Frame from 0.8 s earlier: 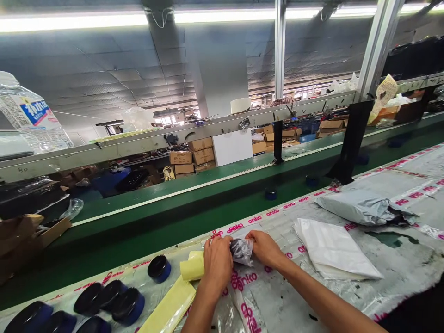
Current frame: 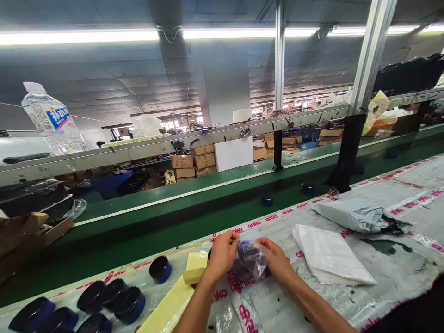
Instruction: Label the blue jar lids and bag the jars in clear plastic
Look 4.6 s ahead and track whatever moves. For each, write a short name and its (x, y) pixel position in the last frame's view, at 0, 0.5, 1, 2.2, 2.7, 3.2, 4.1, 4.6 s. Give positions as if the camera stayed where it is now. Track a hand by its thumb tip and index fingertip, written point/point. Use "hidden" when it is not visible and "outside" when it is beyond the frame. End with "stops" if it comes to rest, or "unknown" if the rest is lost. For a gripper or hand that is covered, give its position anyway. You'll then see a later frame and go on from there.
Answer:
blue jar with black lid: (248, 254) (252, 255) (254, 249) (267, 240) stops
clear plastic bag: (251, 258) (253, 252) (254, 248) (267, 238) stops
clear plastic bag: hidden hidden hidden hidden hidden (323, 258) (231, 291) (207, 228)
small stack of yellow label sheets: (196, 266) (196, 266) (200, 266) (177, 301) (175, 306) stops
left hand: (235, 242)/(241, 242) (242, 251)/(252, 252) (208, 274)/(202, 251) (175, 325)/(177, 308) unknown
right hand: (254, 241)/(254, 248) (272, 239)/(263, 235) (252, 243)/(248, 235) outside (342, 272)/(325, 267) (325, 256)/(320, 263) (233, 269)/(243, 280) (218, 230)/(218, 231)

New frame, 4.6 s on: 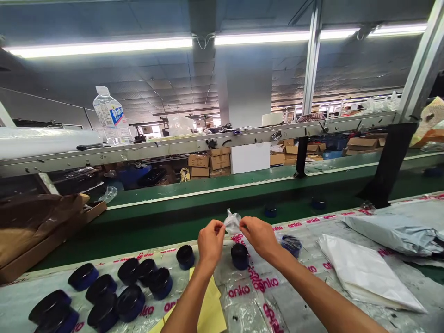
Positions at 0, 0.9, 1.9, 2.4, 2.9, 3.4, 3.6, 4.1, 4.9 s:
blue jar with black lid: (240, 256) (240, 256) (242, 253) (270, 243) (274, 242) (276, 242) (276, 247) stops
clear plastic bag: (232, 223) (241, 244) (241, 251) (269, 240) (274, 240) (276, 239) (276, 245) stops
clear plastic bag: hidden hidden hidden hidden hidden hidden (373, 272) (301, 280) (178, 241)
left hand: (224, 226)/(226, 229) (226, 259)/(232, 260) (230, 244)/(231, 246) (258, 232)/(258, 232) (274, 246)/(281, 246) (284, 239)/(282, 238) (289, 249)/(289, 248) (313, 282)/(294, 269) (167, 244)/(171, 244)
right hand: (243, 226)/(242, 228) (255, 256)/(251, 260) (262, 237)/(258, 238) (279, 219)/(283, 217) (365, 278)/(354, 268) (382, 281)/(374, 282) (377, 270)/(373, 276) (297, 262)/(298, 268) (188, 237)/(188, 239)

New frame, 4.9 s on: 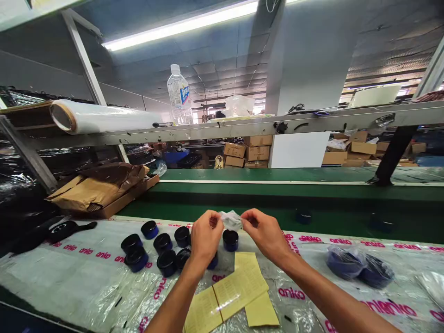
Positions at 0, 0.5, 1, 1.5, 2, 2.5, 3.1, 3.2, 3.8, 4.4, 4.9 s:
blue jar with black lid: (230, 240) (230, 240) (231, 240) (232, 235) (234, 232) (235, 233) (234, 224) (238, 223) (235, 229) stops
clear plastic bag: (231, 220) (230, 233) (227, 232) (230, 232) (232, 229) (236, 230) (236, 221) (241, 221) (237, 227) stops
left hand: (220, 220)/(223, 221) (220, 235)/(220, 237) (221, 241)/(224, 245) (222, 242)/(227, 245) (222, 232)/(226, 233) (223, 226)/(227, 230) (240, 227)/(239, 224) (243, 221)/(241, 226) (267, 231)/(259, 226) (269, 245)/(265, 240) (302, 263)/(300, 258)
right hand: (243, 220)/(241, 222) (246, 236)/(240, 236) (246, 245)/(239, 248) (244, 244)/(241, 250) (236, 226)/(238, 227) (242, 217)/(243, 218) (319, 234)/(311, 232) (410, 265)/(394, 260) outside outside outside

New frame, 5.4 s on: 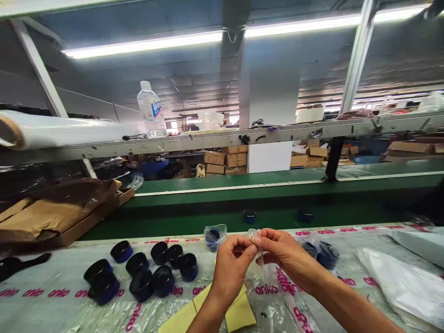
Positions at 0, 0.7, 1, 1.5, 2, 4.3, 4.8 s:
clear plastic bag: (261, 252) (193, 230) (188, 245) (190, 258) (190, 266) hidden hidden
left hand: (259, 245)/(255, 248) (172, 234)/(181, 232) (173, 255)/(178, 256) (175, 275)/(179, 278) (176, 280)/(184, 278) unknown
right hand: (254, 236)/(255, 245) (202, 230)/(199, 231) (196, 246)/(195, 252) (201, 261)/(200, 264) (203, 269)/(200, 272) (390, 270)/(379, 264) (423, 300)/(409, 300)

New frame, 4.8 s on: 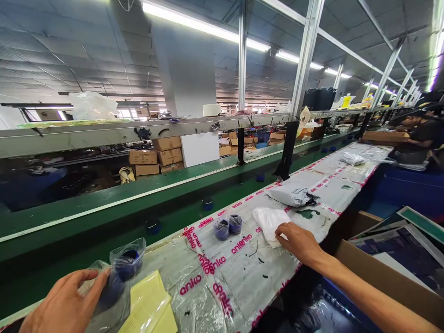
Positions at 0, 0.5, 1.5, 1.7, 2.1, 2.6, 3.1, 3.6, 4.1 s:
clear plastic bag: (273, 228) (275, 228) outside outside outside outside outside outside outside
right hand: (279, 235)/(275, 238) (276, 223)/(276, 229) (66, 322)/outside outside outside outside outside outside outside

